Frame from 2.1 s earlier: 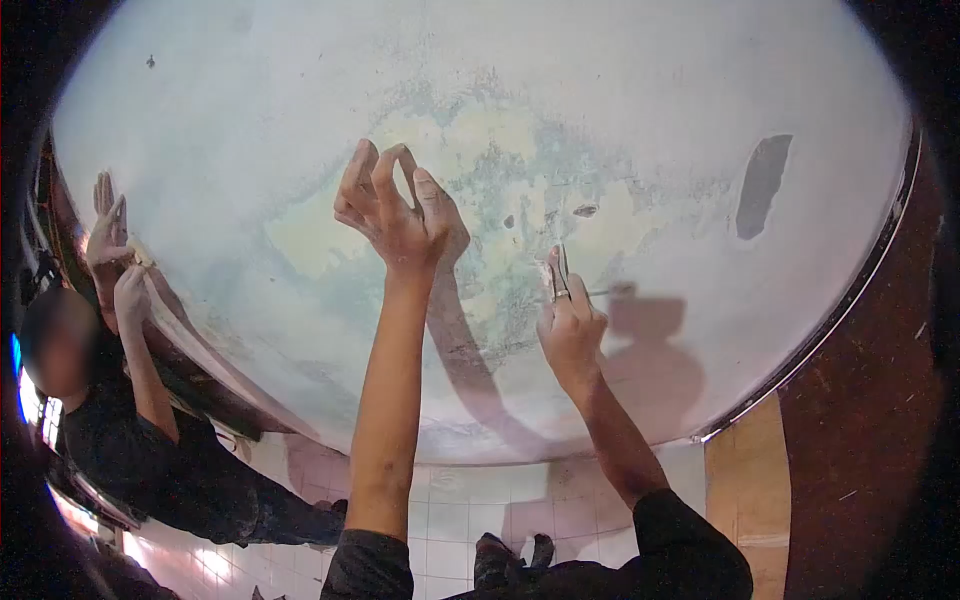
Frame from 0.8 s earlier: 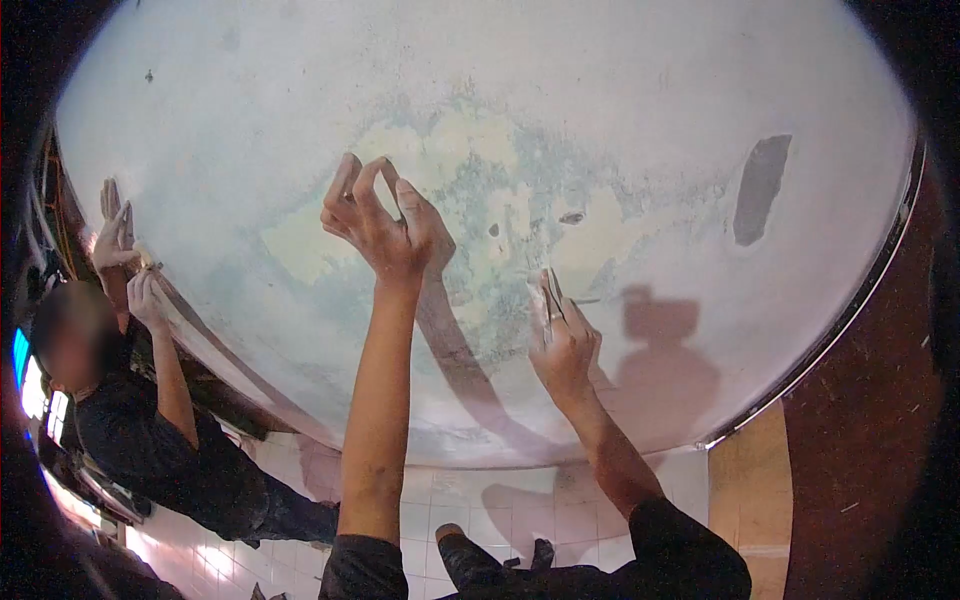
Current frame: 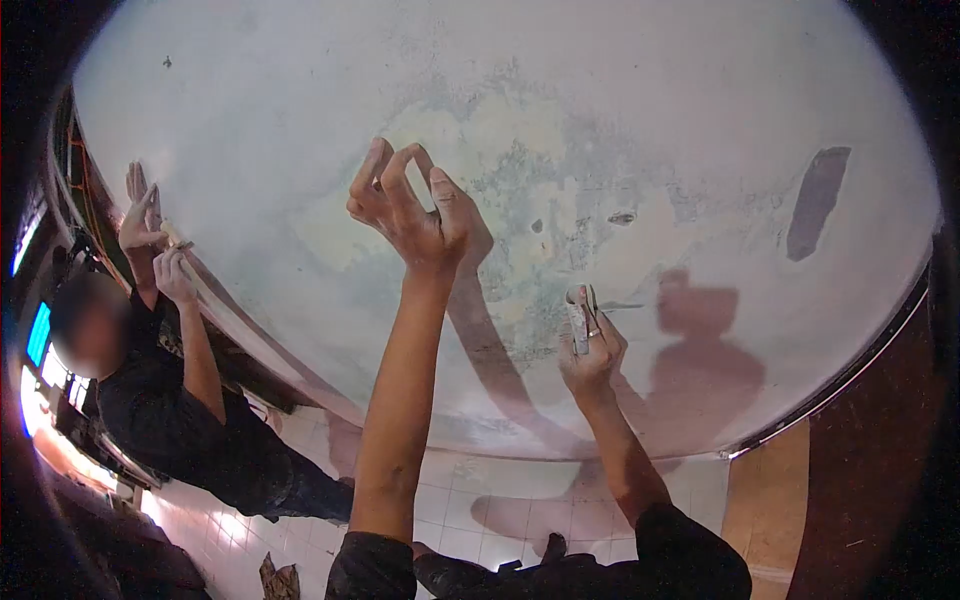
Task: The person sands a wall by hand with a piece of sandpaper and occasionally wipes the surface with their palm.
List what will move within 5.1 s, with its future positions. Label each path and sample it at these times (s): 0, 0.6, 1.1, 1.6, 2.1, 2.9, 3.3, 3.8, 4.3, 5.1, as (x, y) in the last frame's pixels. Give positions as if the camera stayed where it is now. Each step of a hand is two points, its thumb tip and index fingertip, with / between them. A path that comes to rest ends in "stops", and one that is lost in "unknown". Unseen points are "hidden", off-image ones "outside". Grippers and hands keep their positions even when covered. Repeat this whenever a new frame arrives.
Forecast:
folded piece of sandpaper: (579, 316) (592, 291) (620, 230) (583, 278) (593, 261) (591, 270) (598, 268) (598, 269) (603, 251) (592, 258)
right hand: (570, 329)/(580, 290) (586, 308)/(592, 270) (609, 238)/(609, 208) (597, 273)/(575, 239) (617, 262)/(586, 228) (613, 276)/(579, 243) (606, 267)/(586, 241) (610, 272)/(585, 239) (612, 257)/(592, 228) (617, 260)/(581, 222)

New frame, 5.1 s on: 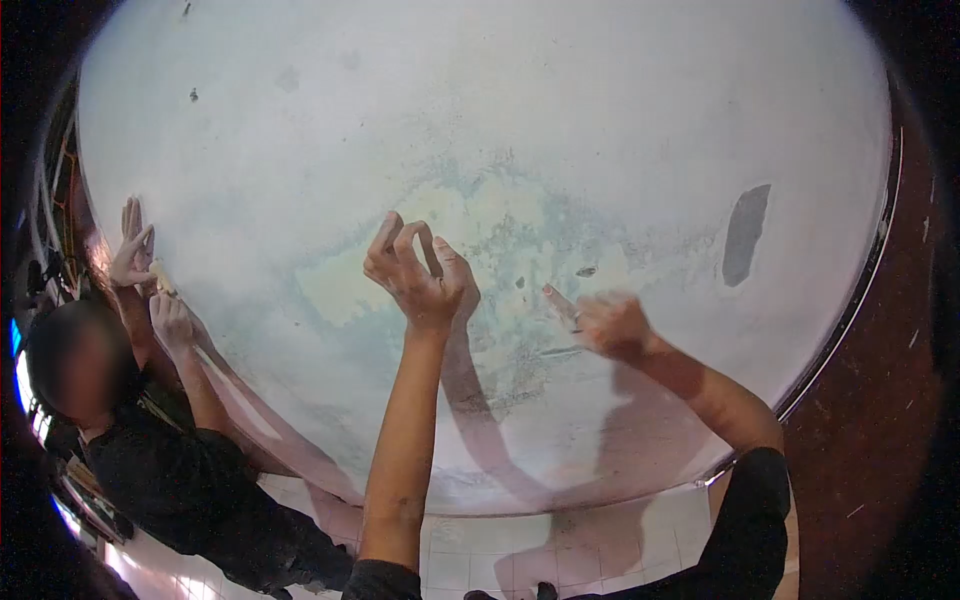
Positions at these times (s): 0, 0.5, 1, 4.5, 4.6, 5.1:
folded piece of sandpaper: (561, 307) (589, 269) (565, 293) (599, 518) (603, 505) (595, 517)
left hand: (437, 242)/(420, 226) (437, 241)/(420, 221) (441, 250)/(422, 223) (563, 526)/(563, 513) (581, 506)/(580, 494) (580, 505)/(583, 504)
right hand: (581, 307)/(552, 279) (586, 295)/(560, 267) (581, 309)/(580, 292) (601, 529)/(606, 517) (596, 516)/(595, 505) (602, 513)/(581, 516)

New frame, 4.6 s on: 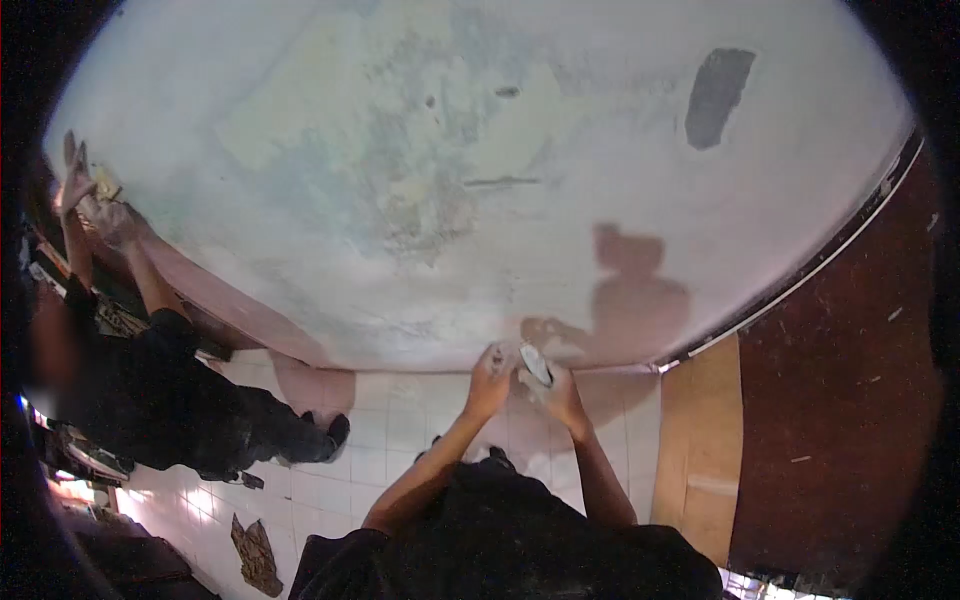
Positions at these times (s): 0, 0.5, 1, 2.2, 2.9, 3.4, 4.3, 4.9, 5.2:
folded piece of sandpaper: (535, 366) (521, 377) (527, 358) (482, 141) (495, 152) (496, 121) (485, 127) (555, 265) (517, 321)
left hand: (511, 363)/(512, 350) (503, 361)/(508, 360) (501, 354)/(497, 360) (277, 224)/(256, 213) (279, 228)/(267, 220) (284, 230)/(271, 224) (296, 230)/(278, 220) (439, 304)/(440, 298) (465, 313)/(474, 299)
right hand: (527, 376)/(528, 364) (532, 374)/(510, 374) (522, 376)/(516, 366) (462, 138)/(492, 114) (487, 161)/(489, 128) (486, 140)/(490, 98) (473, 140)/(470, 111) (555, 277)/(558, 256) (533, 319)/(525, 294)

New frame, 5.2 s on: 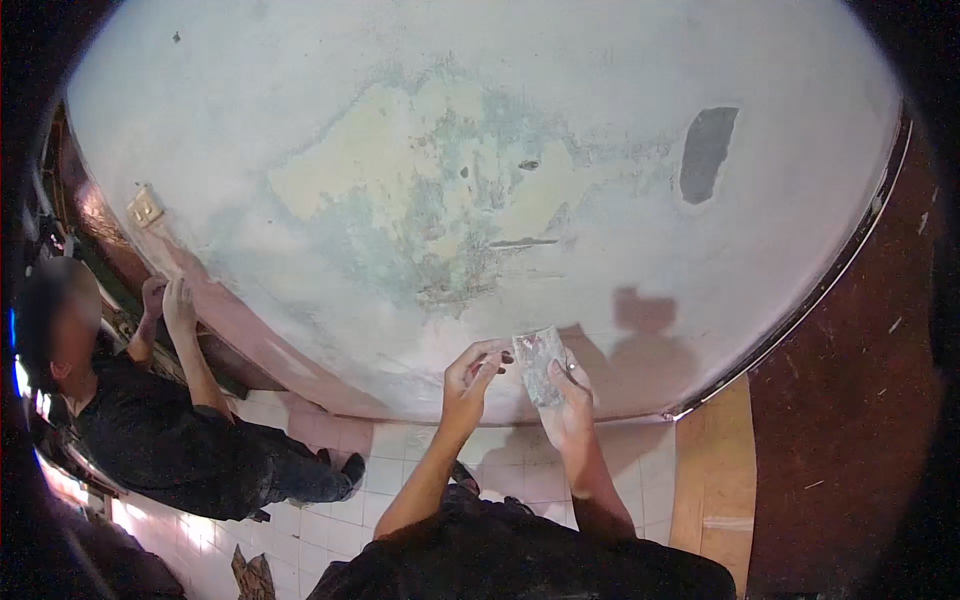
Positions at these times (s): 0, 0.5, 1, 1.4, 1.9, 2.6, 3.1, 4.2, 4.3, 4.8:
folded piece of sandpaper: (542, 364) (544, 382) (544, 384) (535, 389) (532, 395) (529, 390) (547, 348) (515, 238) (512, 236) (512, 220)
left hand: (498, 357)/(505, 346) (514, 372)/(510, 364) (514, 376)/(508, 382) (508, 384)/(499, 390) (512, 392)/(507, 392) (508, 385)/(504, 389) (390, 262)/(402, 269) (346, 110)/(323, 84) stops
right hand: (556, 362)/(548, 342) (552, 385)/(548, 364) (545, 397)/(547, 369) (529, 402)/(536, 373) (524, 407)/(535, 381) (523, 402)/(529, 380) (539, 354)/(544, 332) (511, 253)/(507, 212) (511, 254)/(510, 216) (509, 234)/(505, 206)

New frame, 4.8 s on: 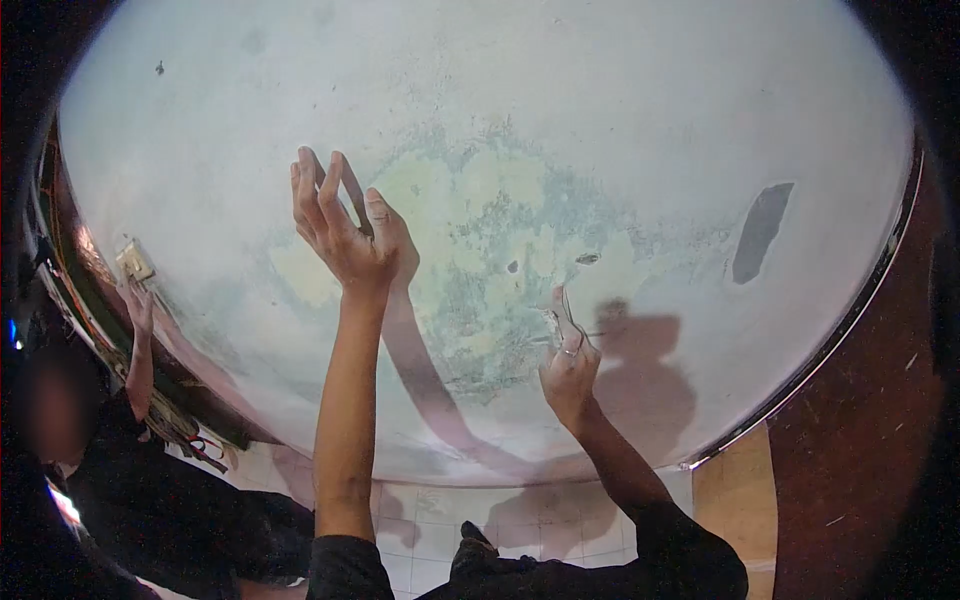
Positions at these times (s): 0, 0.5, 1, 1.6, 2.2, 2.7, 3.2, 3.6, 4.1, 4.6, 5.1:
right hand: (557, 334)/(558, 306) (560, 337)/(563, 301) (556, 341)/(562, 296) (558, 339)/(564, 301) (551, 348)/(562, 317) (541, 349)/(552, 323) (543, 331)/(552, 300) (558, 329)/(561, 316) stops

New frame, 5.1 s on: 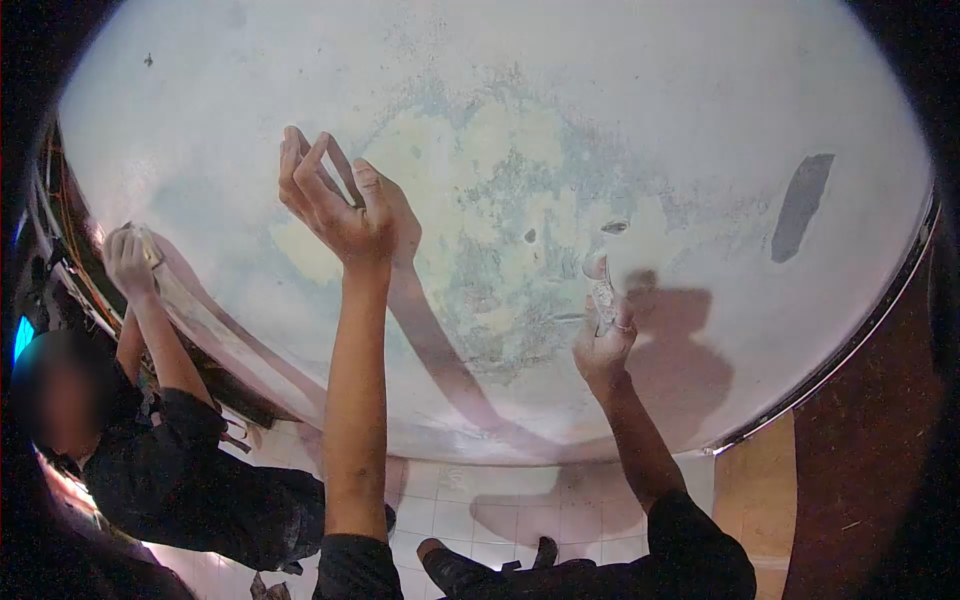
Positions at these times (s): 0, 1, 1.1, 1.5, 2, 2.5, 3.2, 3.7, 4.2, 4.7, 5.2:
folded piece of sandpaper: (602, 289) (601, 302) (604, 271) (599, 297) (598, 282) (584, 448) (642, 493) (623, 530) (576, 429) (607, 406) (626, 360)
left hand: (360, 159)/(330, 135) (357, 158)/(324, 134) (357, 158)/(324, 135) (355, 158)/(325, 134) (356, 160)/(324, 136) (354, 165)/(320, 136) (582, 364)/(588, 319) (439, 586)/(442, 579) (457, 504)/(454, 503) (386, 396)/(377, 383) (383, 378)/(357, 355)
right hand: (587, 302)/(596, 296) (590, 315)/(595, 292) (592, 297)/(601, 272) (586, 307)/(594, 286) (584, 299)/(594, 280) (582, 465)/(582, 445) (632, 500)/(648, 481) (613, 538)/(624, 519) (570, 451)/(576, 434) (592, 416)/(598, 395) (607, 366)/(623, 352)

